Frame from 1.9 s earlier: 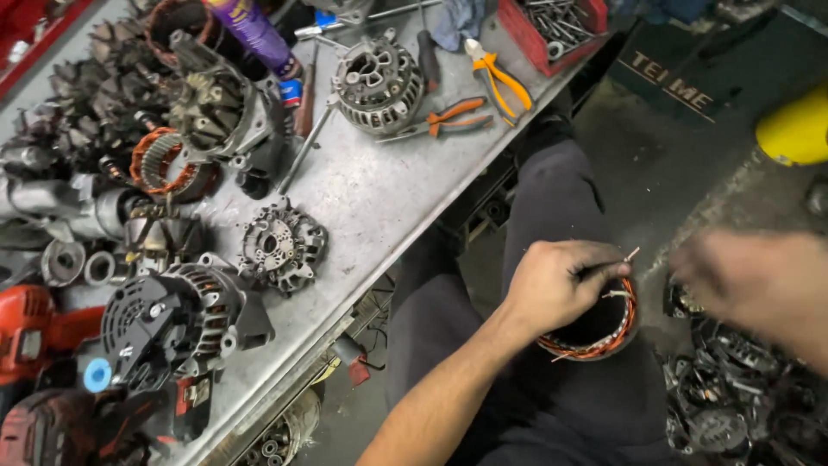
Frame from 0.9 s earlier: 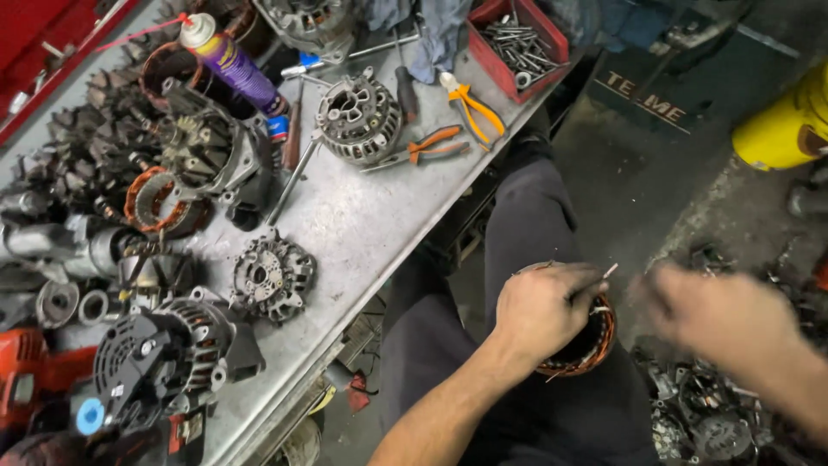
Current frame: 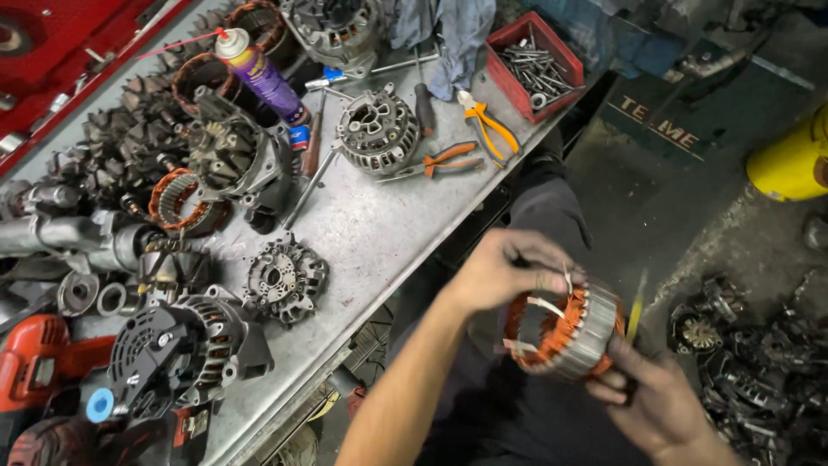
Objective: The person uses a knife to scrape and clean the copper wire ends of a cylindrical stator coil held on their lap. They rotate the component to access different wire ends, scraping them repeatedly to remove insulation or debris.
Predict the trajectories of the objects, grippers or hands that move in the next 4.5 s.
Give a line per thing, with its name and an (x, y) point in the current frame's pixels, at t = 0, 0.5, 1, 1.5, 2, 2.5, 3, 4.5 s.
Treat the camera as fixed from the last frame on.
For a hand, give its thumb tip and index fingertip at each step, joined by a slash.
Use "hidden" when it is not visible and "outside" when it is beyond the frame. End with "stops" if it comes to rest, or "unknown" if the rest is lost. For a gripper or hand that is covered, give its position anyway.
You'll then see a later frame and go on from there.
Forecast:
copper-wound stator coil: (564, 324) (561, 282) (570, 266) (572, 257) (557, 241) (562, 243) (559, 248) (542, 249)
yellow utility knife: (635, 315) (592, 317) (609, 288) (627, 260) (644, 232) (607, 204) hidden (580, 172)
left hand: (562, 287)/(566, 269) (558, 254)/(550, 244) (644, 278)/(634, 250) (641, 298)/(631, 282) (551, 202)/(553, 194) (546, 203)/(544, 195) (545, 208)/(542, 199) (513, 215)/(516, 208)
right hand: (621, 346)/(601, 332) (544, 325)/(565, 291) (721, 285)/(740, 289) (692, 293)/(727, 301) (612, 255)/(642, 234) (603, 213)/(647, 220) (597, 183)/(650, 195) (623, 224)/(583, 187)

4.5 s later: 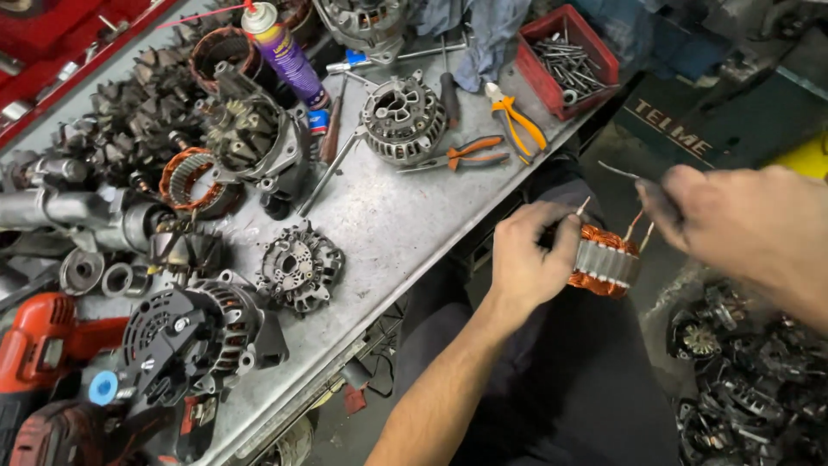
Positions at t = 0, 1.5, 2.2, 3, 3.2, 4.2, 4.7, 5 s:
copper-wound stator coil: (599, 260) (598, 277) (599, 284) (596, 259) (587, 257) (582, 262) (586, 261) (592, 259)
yellow utility knife: (643, 184) (647, 281) (663, 250) (662, 275) (662, 280) (700, 236) (682, 255) (690, 258)
left hand: (572, 221)/(574, 214) (604, 242)/(607, 219) (624, 284)/(616, 271) (646, 280)/(622, 278) (653, 283)/(630, 277) (645, 289)/(629, 284) (648, 300)/(627, 285) (650, 303)/(624, 287)
right hand: (683, 243)/(644, 199) (607, 311)/(623, 255) (641, 258)/(626, 267) (694, 279)/(712, 264) (683, 290)/(716, 280) (689, 263)/(738, 276) (649, 287)/(652, 273) (647, 284)/(651, 269)

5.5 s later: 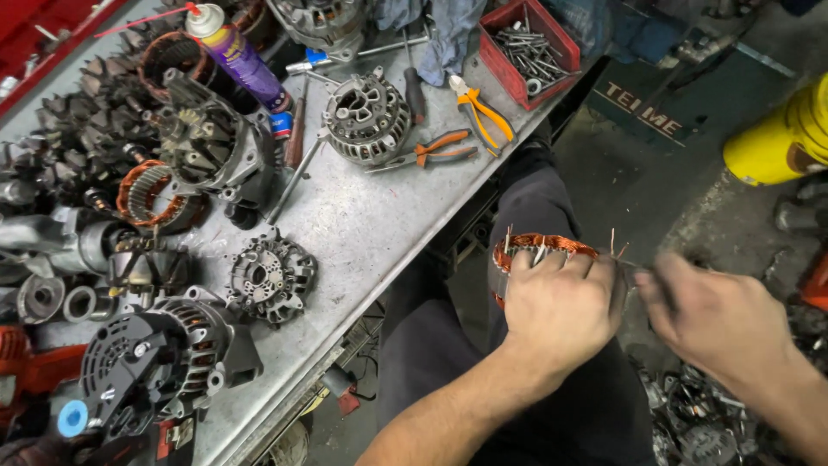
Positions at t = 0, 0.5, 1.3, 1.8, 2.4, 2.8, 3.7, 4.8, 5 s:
yellow utility knife: (639, 268) hidden hidden hidden hidden hidden hidden (593, 302) (666, 273)
left hand: (620, 280)/(602, 268) (613, 293)/(608, 271) (614, 295)/(609, 269) (619, 281)/(600, 277) (619, 296)/(609, 276) (624, 295)/(614, 275) (607, 271)/(591, 269) (562, 251)/(554, 230) (557, 240)/(548, 228)
right hand: (651, 271)/(672, 259) (663, 282)/(703, 278) (652, 283)/(685, 280) (651, 269)/(688, 270) (665, 282)/(707, 284) (671, 281)/(695, 285) (686, 254)/(700, 249) (556, 327)/(581, 279) (617, 272)/(627, 250)

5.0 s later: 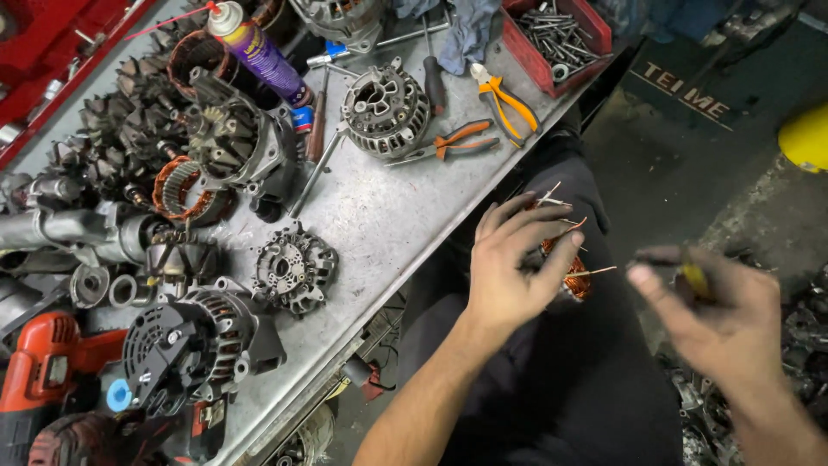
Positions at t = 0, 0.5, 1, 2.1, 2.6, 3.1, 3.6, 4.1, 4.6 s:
copper-wound stator coil: (564, 265) (549, 260) (545, 251) (561, 225) (560, 220) (548, 230) (547, 232) (556, 240) (558, 242)
yellow utility knife: (693, 277) (624, 225) (611, 188) hidden hidden hidden (655, 246) hidden hidden
left hand: (576, 242)/(567, 229) (570, 249)/(572, 233) (554, 248)/(549, 231) (602, 243)/(596, 231) (615, 243)/(603, 230) (618, 246)/(601, 236) (640, 270)/(628, 239) (645, 255)/(623, 251) (643, 258)/(627, 250)
right hand: (640, 275)/(652, 251) (593, 238)/(571, 217) (610, 221)/(608, 204) (665, 221)/(711, 234) (661, 241)/(706, 239) (676, 226)/(725, 237) (660, 246)/(722, 260) (689, 265)/(716, 268) (709, 243)/(755, 239)

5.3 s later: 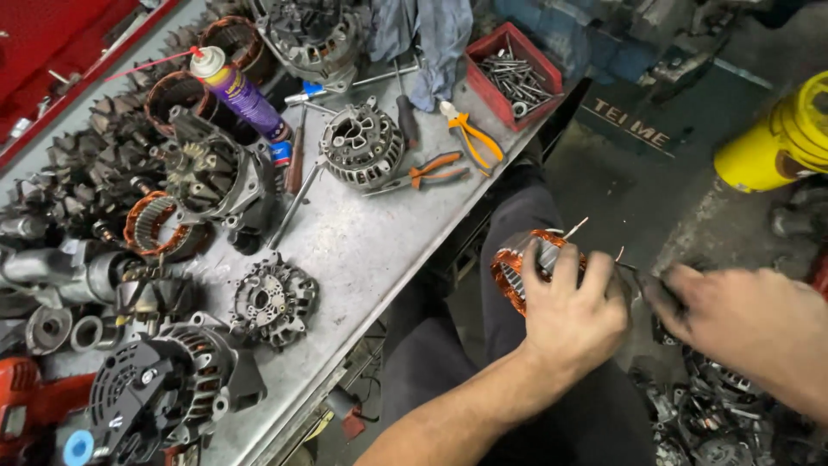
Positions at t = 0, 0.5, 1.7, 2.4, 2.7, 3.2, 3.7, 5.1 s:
copper-wound stator coil: (533, 268) (531, 273) (571, 302) (531, 268) (529, 277) (521, 281) (522, 289) (547, 305)
yellow utility knife: (639, 272) hidden (627, 265) (629, 222) (611, 272) (644, 239) hidden hidden
left hand: (619, 303)/(606, 282) (610, 291)/(598, 279) (578, 269)/(579, 256) (586, 274)/(573, 264) (598, 287)/(582, 276) (601, 291)/(585, 276) (615, 301)/(587, 295) (541, 287)/(536, 275)
right hand: (666, 280)/(702, 283) (666, 291)/(689, 279) (602, 290)/(609, 272) (635, 244)/(684, 249) (670, 264)/(656, 241) (694, 300)/(645, 278) (668, 278)/(711, 281) (587, 288)/(639, 284)

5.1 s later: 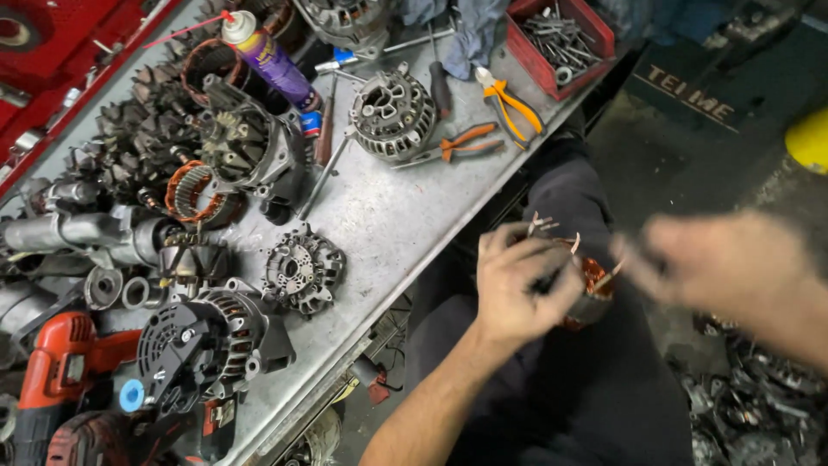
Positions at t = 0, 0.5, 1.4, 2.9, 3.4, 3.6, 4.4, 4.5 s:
copper-wound stator coil: (580, 287) (558, 283) (557, 282) (520, 254) (527, 260) (542, 263) (582, 295) (578, 298)
yellow utility knife: hidden hidden (564, 253) hidden hidden (699, 218) (585, 348) (572, 350)
left hand: (574, 268)/(570, 256) (544, 259)/(545, 249) (543, 264)/(541, 254) (580, 257)/(566, 257) (591, 267)/(576, 260) (560, 260)/(551, 239) (575, 258)/(574, 246) (569, 265)/(568, 251)
right hand: (625, 272)/(686, 270) (591, 245)/(650, 240) (578, 255)/(637, 249) (672, 254)/(685, 245) (698, 230)/(708, 221) (683, 252)/(687, 231) (552, 357)/(577, 323) (548, 365)/(563, 324)

